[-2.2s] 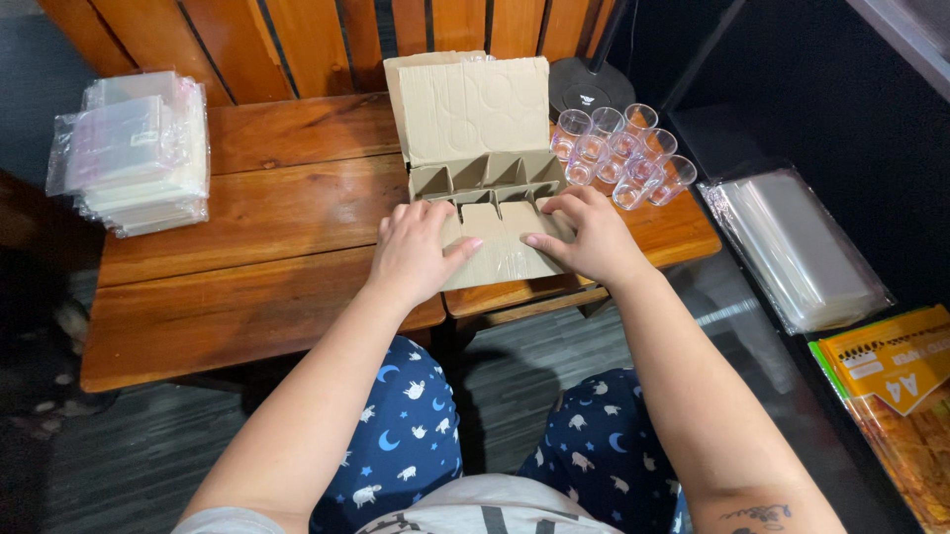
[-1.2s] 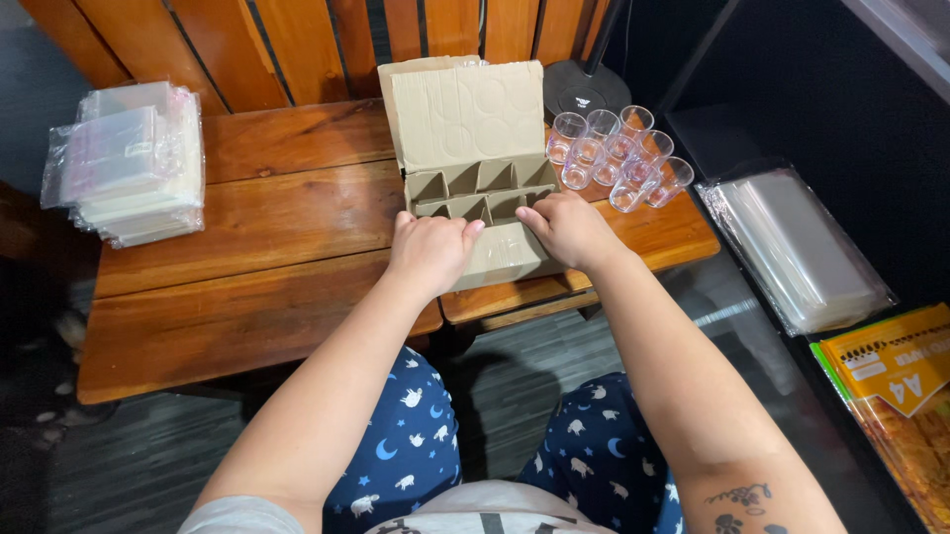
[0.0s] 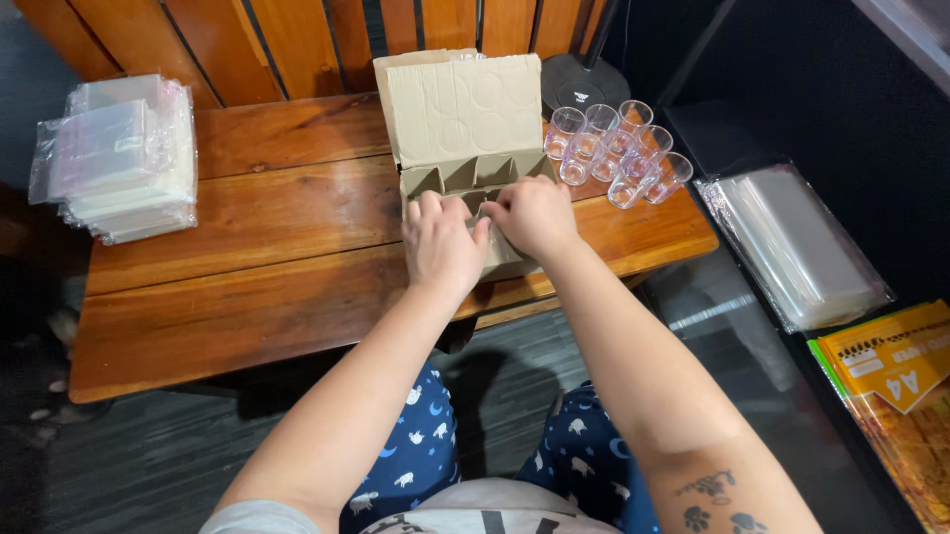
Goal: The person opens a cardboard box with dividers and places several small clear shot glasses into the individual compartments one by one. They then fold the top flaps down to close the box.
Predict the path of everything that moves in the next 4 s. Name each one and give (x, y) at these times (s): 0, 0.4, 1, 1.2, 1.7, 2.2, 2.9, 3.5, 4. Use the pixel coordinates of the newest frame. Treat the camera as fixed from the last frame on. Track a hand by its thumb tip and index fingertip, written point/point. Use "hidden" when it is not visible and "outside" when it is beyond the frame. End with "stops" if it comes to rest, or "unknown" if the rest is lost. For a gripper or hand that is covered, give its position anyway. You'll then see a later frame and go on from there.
left hand: (486, 224)/(464, 222) (487, 229)/(481, 228) (486, 227)/(475, 228) (494, 226)/(497, 219) (520, 234)/(519, 235) (517, 231)/(516, 238) (467, 225)/(465, 215) (458, 219)/(396, 184) (459, 219)/(401, 184)
right hand: (488, 210)/(504, 214) (486, 209)/(495, 220) (485, 195)/(492, 202) (516, 188)/(533, 196) (521, 208)/(528, 212) (522, 201)/(532, 206) (527, 208)/(518, 199) (538, 211)/(549, 169) (536, 207)/(539, 176)

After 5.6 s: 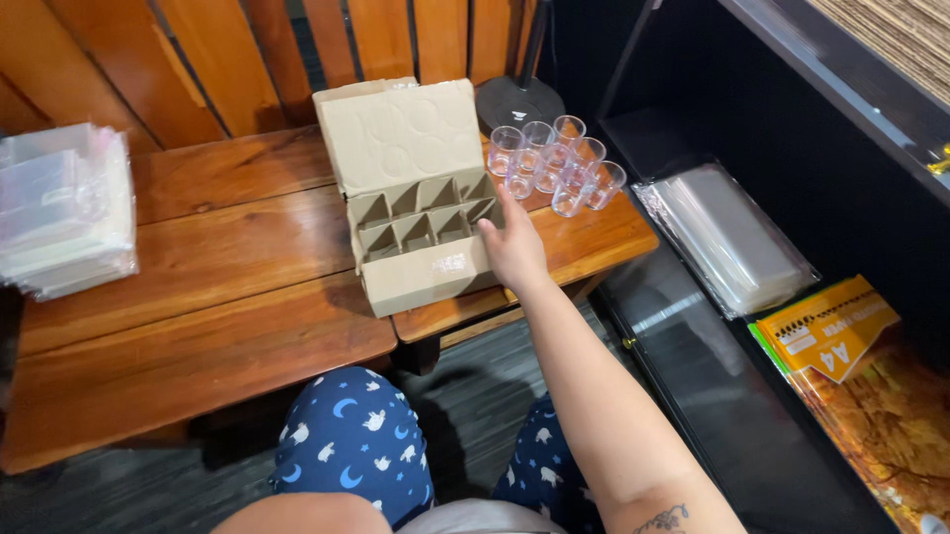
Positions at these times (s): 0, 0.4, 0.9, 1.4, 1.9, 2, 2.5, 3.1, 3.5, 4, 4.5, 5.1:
clear shot glass: (572, 190) (572, 190) (571, 193) (574, 195) (585, 200) (579, 205) (517, 200) (490, 208) (479, 213) stops
left hand: (647, 375)/(677, 348) (586, 230)/(580, 213) (569, 224)/(548, 191) (569, 223)/(557, 193) (577, 245)/(564, 201) (577, 252)/(559, 206) (517, 266)/(496, 221) (507, 281)/(482, 232) (504, 284)/(480, 233) (498, 281)/(485, 230) (551, 278)/(541, 235) (601, 230)/(588, 201)
right hand: (486, 224)/(501, 188) (572, 223)/(591, 208) (568, 217)/(593, 202) (563, 220)/(593, 202) (569, 223)/(598, 200) (567, 223)/(595, 196) (515, 219)/(534, 181) (502, 210)/(506, 174) (485, 225)/(472, 204) (489, 226)/(478, 209) (562, 216)/(558, 200) (611, 207)/(629, 194)

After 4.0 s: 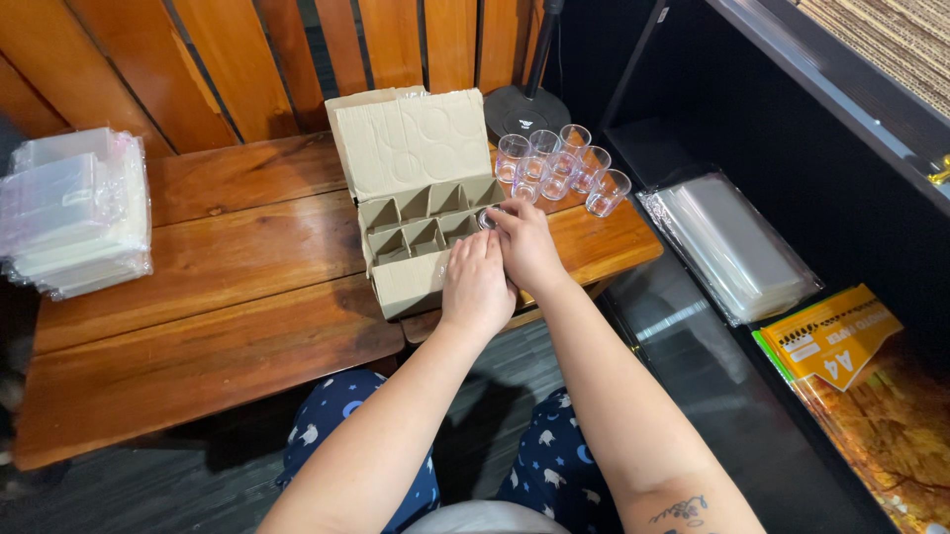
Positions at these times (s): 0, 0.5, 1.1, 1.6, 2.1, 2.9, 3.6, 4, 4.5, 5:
clear shot glass: (607, 193) (607, 193) (609, 192) (607, 192) (615, 196) (499, 211) (458, 229) (454, 232) stops
left hand: (507, 284)/(495, 234) (560, 281)/(551, 238) (608, 235)/(595, 207) (605, 228)/(593, 188) (611, 233)/(600, 189) (493, 262)/(479, 207) (458, 269)/(438, 228) (459, 266)/(433, 232) (459, 267)/(434, 234) (529, 250)/(527, 215)
right hand: (499, 230)/(488, 212) (570, 221)/(567, 205) (617, 212)/(635, 200) (600, 207)/(627, 186) (608, 210)/(631, 191) (494, 232)/(518, 202) (460, 249)/(477, 229) (461, 247)/(475, 230) (462, 247)/(475, 229) (530, 222)/(536, 210)

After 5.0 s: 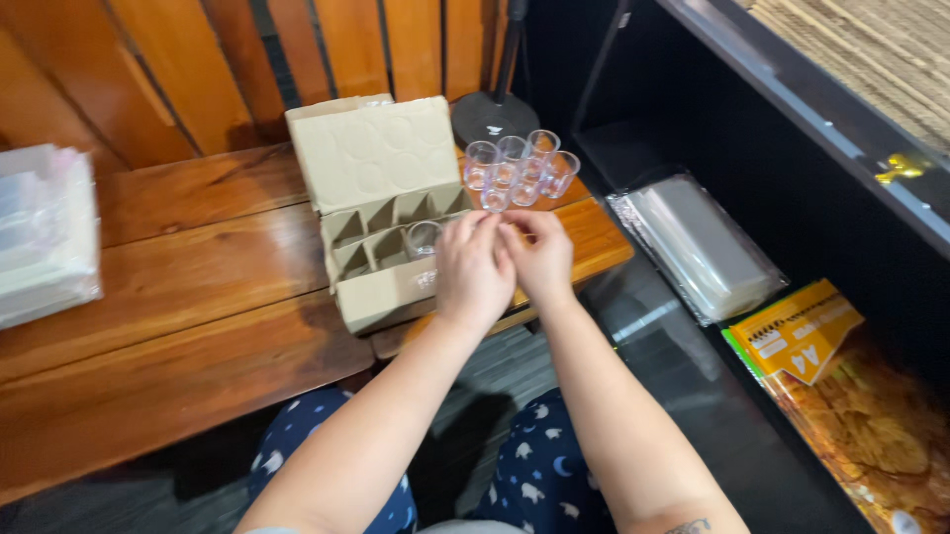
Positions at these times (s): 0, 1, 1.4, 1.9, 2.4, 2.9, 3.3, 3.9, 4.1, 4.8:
clear shot glass: (558, 174) (556, 175) (556, 176) (572, 196) (553, 233) (449, 246) (410, 242) (387, 251) (383, 257) (385, 249)
left hand: (500, 256)/(497, 221) (570, 219)/(549, 187) (571, 214)/(547, 185) (580, 240)/(558, 200) (563, 295)/(538, 241) (447, 299)/(431, 265) (392, 290)/(371, 260) (383, 287)/(361, 260) (382, 285)/(370, 272) (387, 284)/(368, 255)
right hand: (502, 227)/(507, 215) (556, 195)/(573, 169) (552, 194)/(566, 171) (567, 210)/(587, 192) (547, 254)/(573, 226) (443, 275)/(469, 234) (411, 268)/(405, 223) (401, 253)/(373, 242) (386, 277)/(359, 262) (393, 274)/(380, 267)

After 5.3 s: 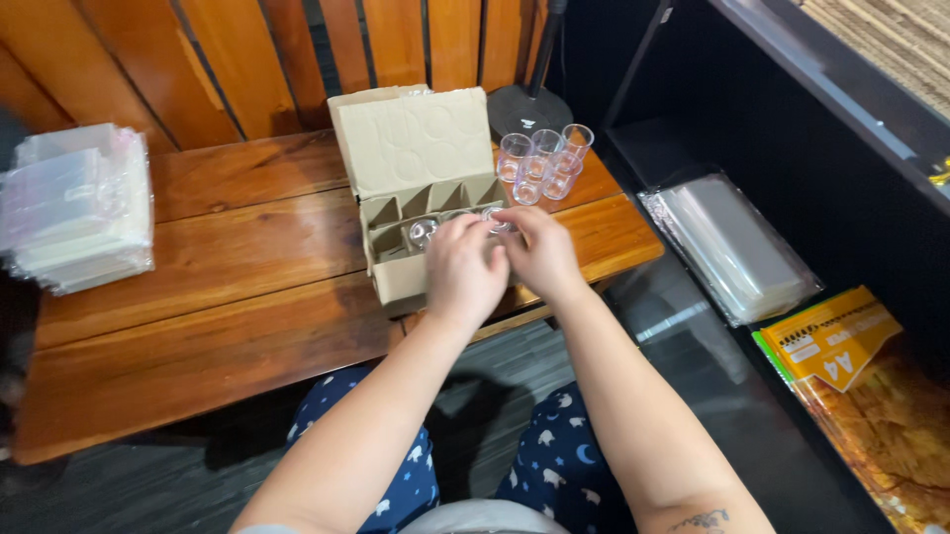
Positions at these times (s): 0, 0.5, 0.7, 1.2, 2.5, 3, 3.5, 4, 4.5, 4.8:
clear shot glass: (561, 175) (561, 175) (561, 175) (562, 174) (487, 226) (387, 232) (382, 238) (386, 250) stops
left hand: (499, 251)/(495, 227) (584, 225)/(571, 204) (582, 224)/(563, 189) (575, 220)/(551, 187) (476, 269)/(458, 220) (383, 274)/(362, 234) (387, 280)/(361, 242) stops
right hand: (502, 233)/(495, 218) (605, 201)/(610, 188) (584, 197)/(597, 179) (554, 197)/(568, 169) (474, 245)/(503, 210) (382, 260)/(403, 228) (384, 263)/(402, 236) stops

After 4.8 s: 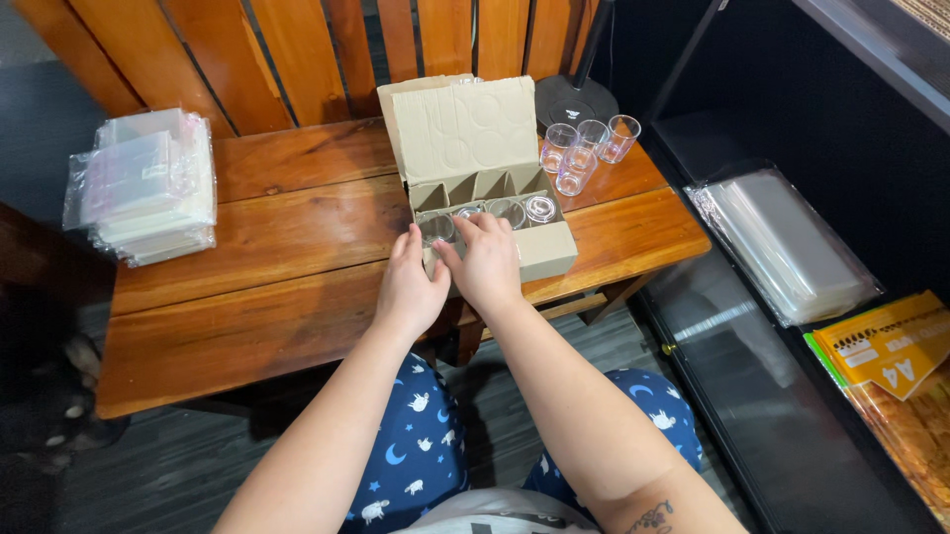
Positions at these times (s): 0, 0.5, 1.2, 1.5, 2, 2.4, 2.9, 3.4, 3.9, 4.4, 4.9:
left hand: (439, 267)/(413, 227) (439, 266)/(413, 228) (439, 267)/(414, 228) (439, 267)/(414, 229) (440, 266)/(414, 229) (440, 266)/(415, 229) (440, 266)/(415, 229) (477, 225)/(469, 194) (567, 173)/(561, 165) (573, 173)/(564, 161) (572, 170)/(574, 154)
right hand: (440, 246)/(455, 222) (440, 244)/(454, 223) (441, 243)/(454, 223) (441, 243)/(454, 223) (442, 243)/(453, 223) (442, 244)/(453, 223) (445, 245)/(454, 224) (548, 209)/(561, 187) (593, 191)/(614, 170) (578, 184)/(595, 158) (583, 179)/(603, 153)

